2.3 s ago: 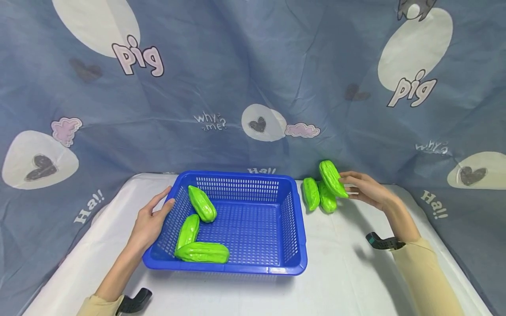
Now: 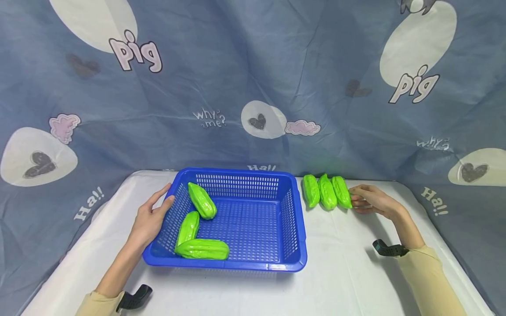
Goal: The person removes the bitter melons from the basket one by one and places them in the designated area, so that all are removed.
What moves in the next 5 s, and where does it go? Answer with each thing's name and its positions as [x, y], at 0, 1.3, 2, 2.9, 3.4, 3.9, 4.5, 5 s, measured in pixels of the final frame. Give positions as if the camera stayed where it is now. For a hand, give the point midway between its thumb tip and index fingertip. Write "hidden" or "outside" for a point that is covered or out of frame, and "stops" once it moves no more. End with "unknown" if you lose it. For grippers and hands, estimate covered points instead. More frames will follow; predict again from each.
right hand: [344, 190] [317, 176] [273, 188] [239, 198] [219, 202] [205, 211] [198, 227] [196, 238]

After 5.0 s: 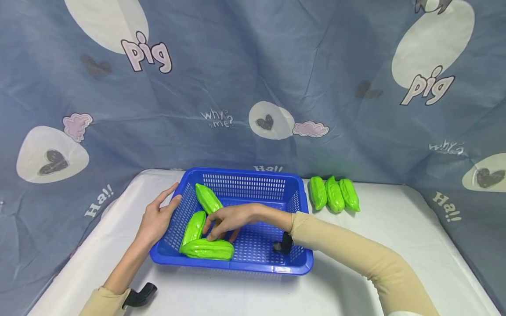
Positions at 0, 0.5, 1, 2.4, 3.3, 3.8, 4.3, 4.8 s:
green bitter melon: [208, 250] [208, 250] [210, 249] [235, 226] [280, 202] [306, 188] [332, 186] [353, 184]
right hand: [202, 237] [200, 243] [202, 243] [229, 216] [277, 192] [306, 182] [332, 179] [355, 178]

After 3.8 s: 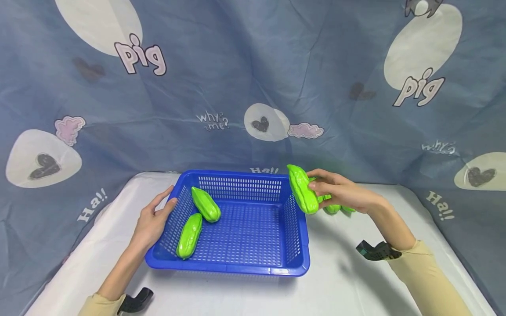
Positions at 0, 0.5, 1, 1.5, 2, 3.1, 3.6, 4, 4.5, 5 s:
green bitter melon: [302, 189] [327, 186] [349, 185] [359, 190] [361, 196] [361, 199] [360, 199] [365, 201] [362, 200] [360, 203]
right hand: [302, 183] [328, 179] [350, 178] [358, 184] [361, 188] [365, 189] [366, 183] [362, 182] stops

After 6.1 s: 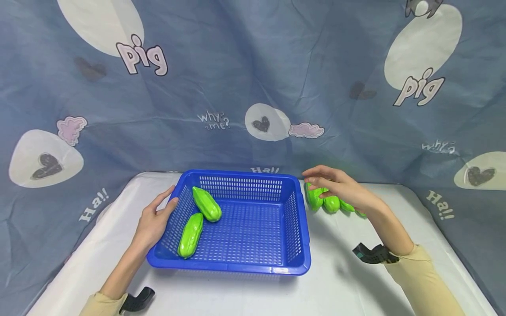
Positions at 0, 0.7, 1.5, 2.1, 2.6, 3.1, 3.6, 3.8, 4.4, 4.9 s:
right hand: [302, 178] [267, 184] [223, 187] [205, 192] [199, 196] [201, 200] [203, 202] [203, 204] [202, 206] [203, 198]

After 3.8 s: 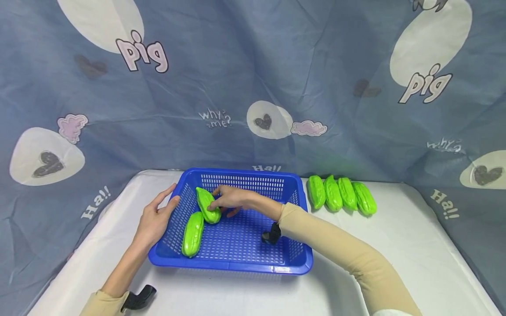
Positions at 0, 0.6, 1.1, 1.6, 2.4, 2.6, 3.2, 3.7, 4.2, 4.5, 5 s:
green bitter melon: [208, 205] [208, 206] [208, 200] [209, 193] [255, 173] [266, 173] [297, 174] [322, 170] [349, 170] [366, 172] [382, 176]
right hand: [204, 203] [204, 205] [205, 197] [206, 189] [254, 170] [266, 170] [298, 173] [323, 172] [351, 171] [364, 173] [381, 178]

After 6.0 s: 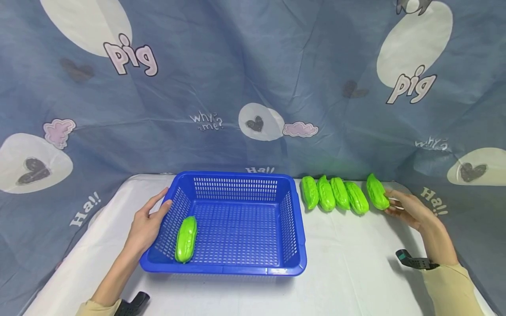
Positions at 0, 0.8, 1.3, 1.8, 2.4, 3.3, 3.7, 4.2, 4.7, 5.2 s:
right hand: [378, 193] [372, 193] [376, 193] [374, 180] [344, 170] [285, 184] [264, 183] [231, 190] [205, 199] [196, 205]

